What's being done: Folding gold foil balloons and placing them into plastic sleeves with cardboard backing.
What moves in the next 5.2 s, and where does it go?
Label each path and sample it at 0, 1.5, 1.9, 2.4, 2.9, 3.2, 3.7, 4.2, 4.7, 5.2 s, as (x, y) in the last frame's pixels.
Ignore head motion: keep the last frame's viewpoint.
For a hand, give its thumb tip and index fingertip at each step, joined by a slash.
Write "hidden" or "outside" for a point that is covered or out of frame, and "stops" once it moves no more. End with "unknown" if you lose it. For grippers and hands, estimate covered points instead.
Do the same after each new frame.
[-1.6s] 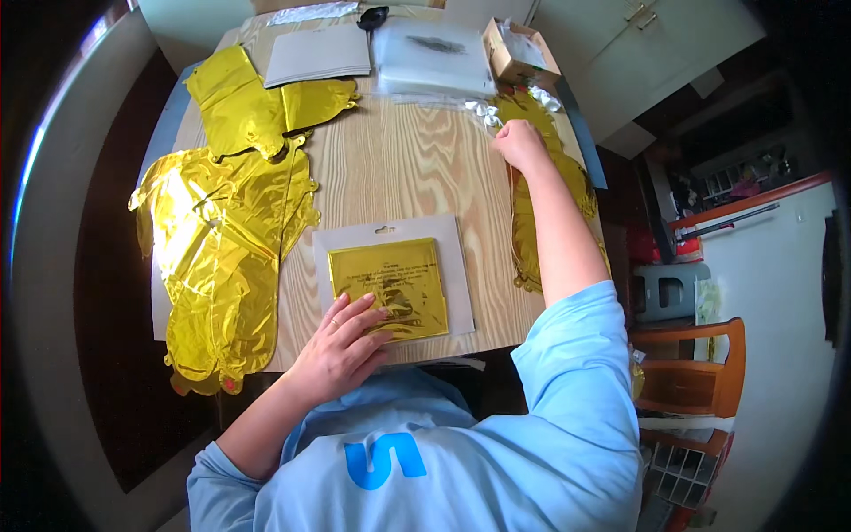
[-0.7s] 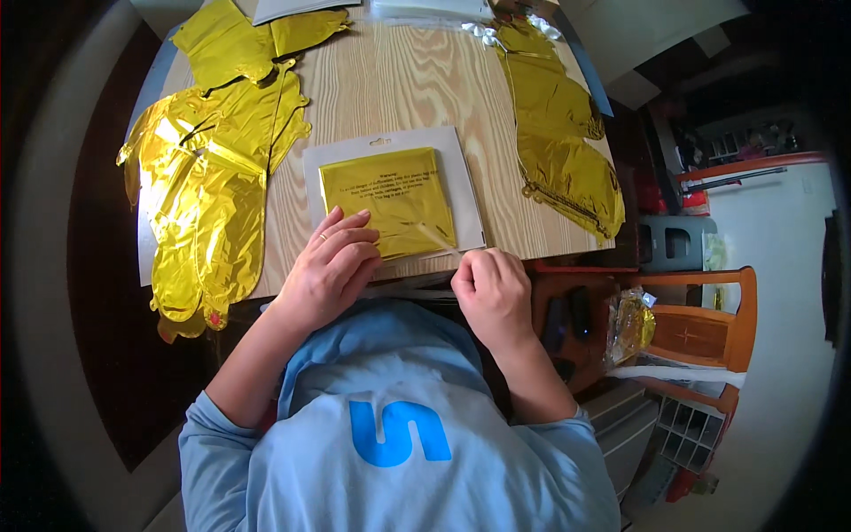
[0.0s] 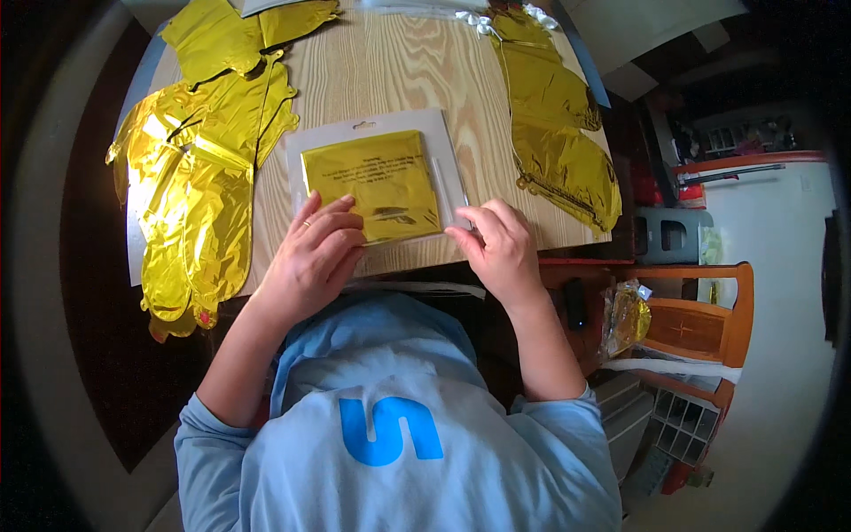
clear plastic sleeve with folded gold balloon and cardboard backing: (372, 184) (366, 186) (373, 190) (377, 184) (376, 186) (377, 192) (369, 204) stops
left hand: (354, 255)/(361, 240) (381, 299)/(402, 260) (384, 306)/(400, 266) (416, 302)/(436, 254) (419, 300)/(438, 252) (417, 285)/(433, 257) (229, 344)/(232, 347) (251, 369)/(240, 367) (261, 353)/(252, 360) (313, 299)/(312, 273)
right hand: (455, 233)/(463, 214) (468, 261)/(472, 257) (468, 285)/(472, 284) (462, 290)/(467, 289) (457, 284)/(463, 282) (442, 308)/(445, 287) (449, 290)/(448, 245) (452, 285)/(449, 246) (453, 293)/(452, 250) (440, 274)/(432, 255)

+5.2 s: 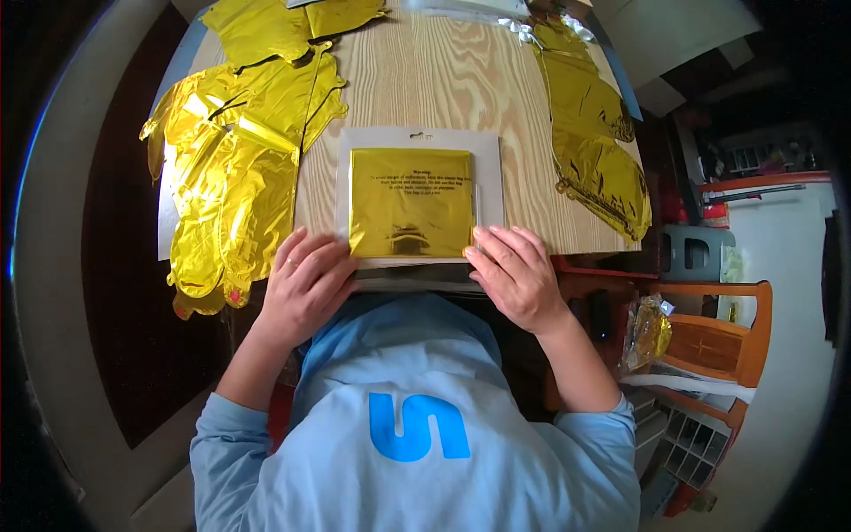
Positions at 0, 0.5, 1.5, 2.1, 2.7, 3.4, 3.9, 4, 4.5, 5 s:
clear plastic sleeve with folded gold balloon and cardboard backing: (416, 199) (429, 179) (443, 277) (499, 298) (609, 275) hidden hidden hidden hidden hidden
left hand: (351, 285)/(354, 258) (326, 220)/(315, 213) (363, 318)/(375, 307) (350, 351)/(356, 340) (247, 348)/(246, 340) (249, 310)/(265, 309) (294, 341)/(290, 324) (296, 350)/(292, 332) (264, 323)/(264, 319) (246, 348)/(242, 347)
right hand: (480, 269)/(475, 250) (491, 234)/(497, 217) (543, 248)/(546, 238) (562, 274)/(557, 263) (642, 269)/(639, 270) (558, 263)/(565, 253) (267, 353)/(255, 340) (260, 359)/(252, 352) (256, 317)/(258, 318) (285, 390)/(276, 375)

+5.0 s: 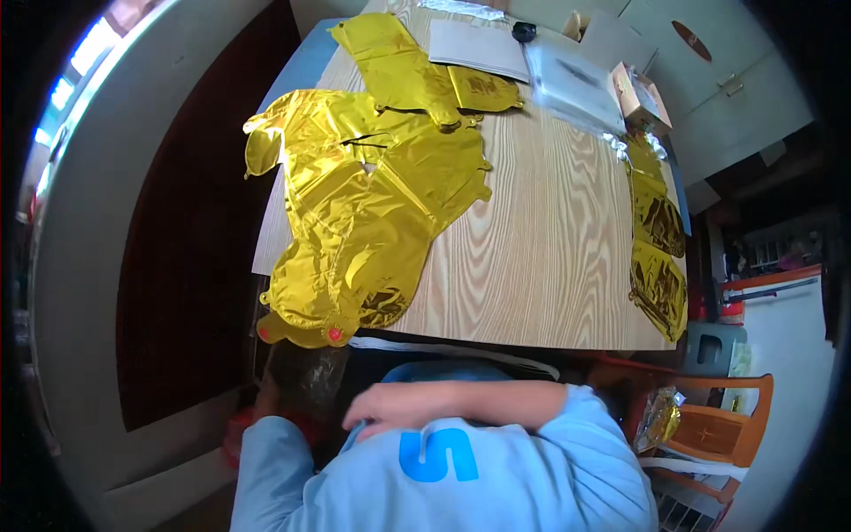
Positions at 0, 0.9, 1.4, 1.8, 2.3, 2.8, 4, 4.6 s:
gold foil letter A balloon: (362, 193) (361, 194) (353, 202) (354, 202) (352, 203) (357, 199) (377, 179) (292, 94)
left hand: (277, 370)/(271, 368) (342, 331)/(351, 307) (300, 330)/(295, 325) (313, 325)/(314, 316) (315, 284)/(304, 285) (305, 223)/(303, 169) (372, 135)/(351, 146) (218, 76)/(221, 94)
right hand: (362, 432)/(348, 415) (415, 311)/(405, 276) (377, 319)/(364, 294) (354, 330)/(347, 309) (352, 316)/(340, 282) (381, 260)/(392, 235) (413, 224)/(434, 165) (418, 192)/(449, 174)

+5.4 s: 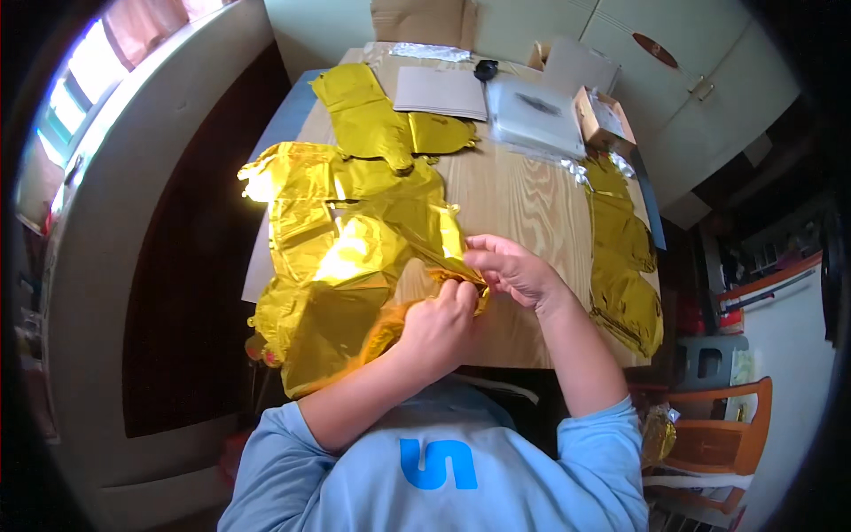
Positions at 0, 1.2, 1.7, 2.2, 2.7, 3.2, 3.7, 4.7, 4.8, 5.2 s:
gold foil letter A balloon: (379, 266) (517, 267) (448, 281) stops
gold foil letter balloon with red valve: (622, 259) (622, 259) (622, 259) (619, 262) (622, 260) (638, 223) (716, 320) (542, 257) (533, 265) (520, 248)
left hand: (474, 319)/(466, 296) (482, 303)/(489, 259) (587, 230)/(589, 222) (596, 232)/(598, 201) (595, 231)/(602, 195) (598, 243)/(595, 202) (605, 239)/(594, 187) (460, 278)/(463, 242) (459, 271)/(462, 239) (403, 177)/(404, 163)
right hand: (474, 246)/(459, 250) (592, 210)/(606, 208) (604, 205)/(605, 208) (602, 216)/(606, 215) (604, 213)/(608, 214) (664, 220)/(661, 219) (758, 307)/(761, 294) (501, 197)/(507, 197) (496, 203)/(503, 203) (478, 197)/(482, 171)

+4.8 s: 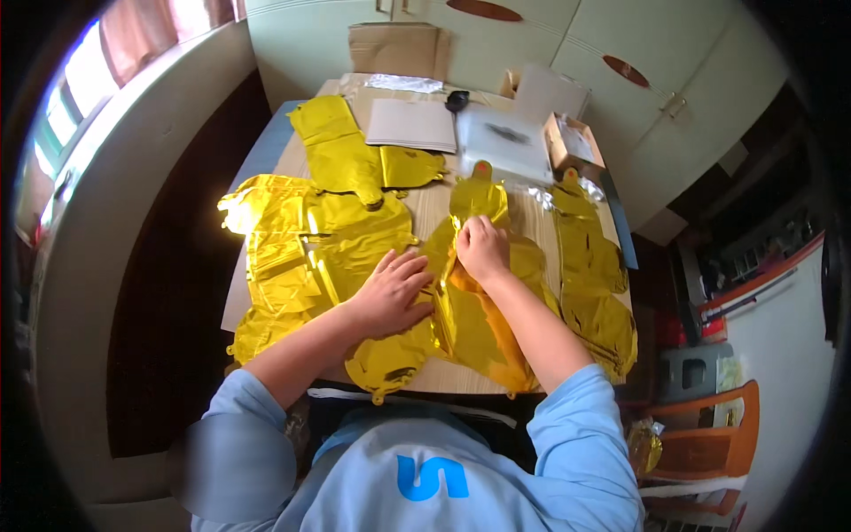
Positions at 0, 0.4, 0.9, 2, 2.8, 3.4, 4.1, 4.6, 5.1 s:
gold foil letter balloon with red valve: (492, 293) (475, 274) (483, 224) stops
gold foil letter L balloon: (348, 160) (348, 160) (347, 152) (349, 155) (347, 149) (316, 88) (271, 61) (473, 151) (495, 272)
left hand: (423, 301)/(425, 270) (369, 210)/(369, 196) (369, 193)/(364, 193) (370, 196)/(371, 192) (373, 178)/(378, 154) (285, 82)/(288, 90) (232, 62)/(236, 56) (429, 344)/(448, 313) (435, 358)/(446, 327)
right hand: (459, 233)/(466, 232) (441, 227)/(445, 201) (410, 216)/(413, 200) (408, 194)/(412, 191) (386, 205)/(389, 205) (381, 191)/(389, 175) (372, 158)/(391, 108) (524, 114)/(535, 118) (543, 332)/(535, 321)

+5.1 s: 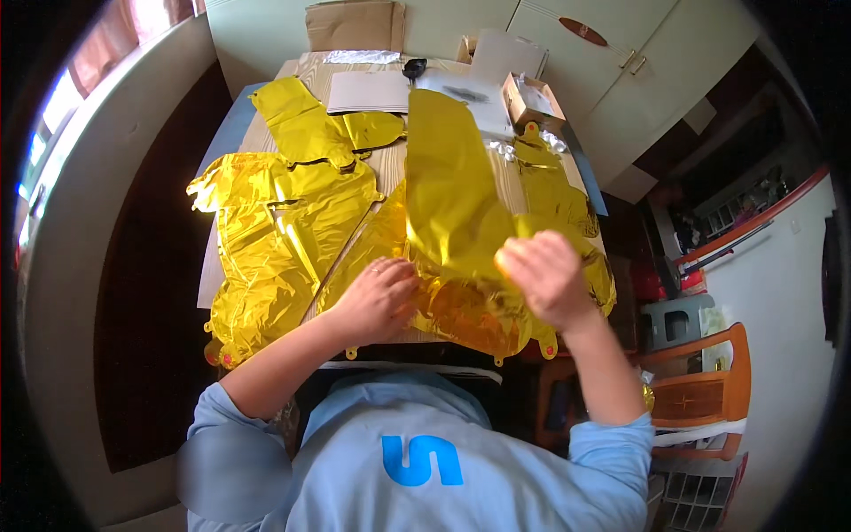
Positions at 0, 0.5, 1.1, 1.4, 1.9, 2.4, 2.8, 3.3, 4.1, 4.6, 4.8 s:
gold foil letter L balloon: (459, 213) (448, 255) (445, 263) (446, 264) (451, 268) (454, 269) (459, 267) (452, 266) (452, 266) (447, 259) (447, 259)
left hand: (410, 308)/(416, 276) (424, 268)/(429, 232) (420, 256)/(430, 227) (415, 256)/(426, 226) (425, 264)/(439, 230) (441, 276)/(455, 245) (439, 278)/(455, 244) (438, 277)/(455, 243) (440, 276)/(457, 243) (457, 304)/(482, 267) (455, 303)/(483, 268)
right hand: (513, 262)/(503, 252) (489, 322)/(485, 307) (482, 336)/(478, 320) (502, 368)/(506, 375) (516, 332)/(503, 340) (522, 329)/(516, 328) (495, 328)/(501, 325) (490, 319)/(487, 301) (472, 317)/(470, 290) (473, 341)/(471, 302) (481, 341)/(473, 316)

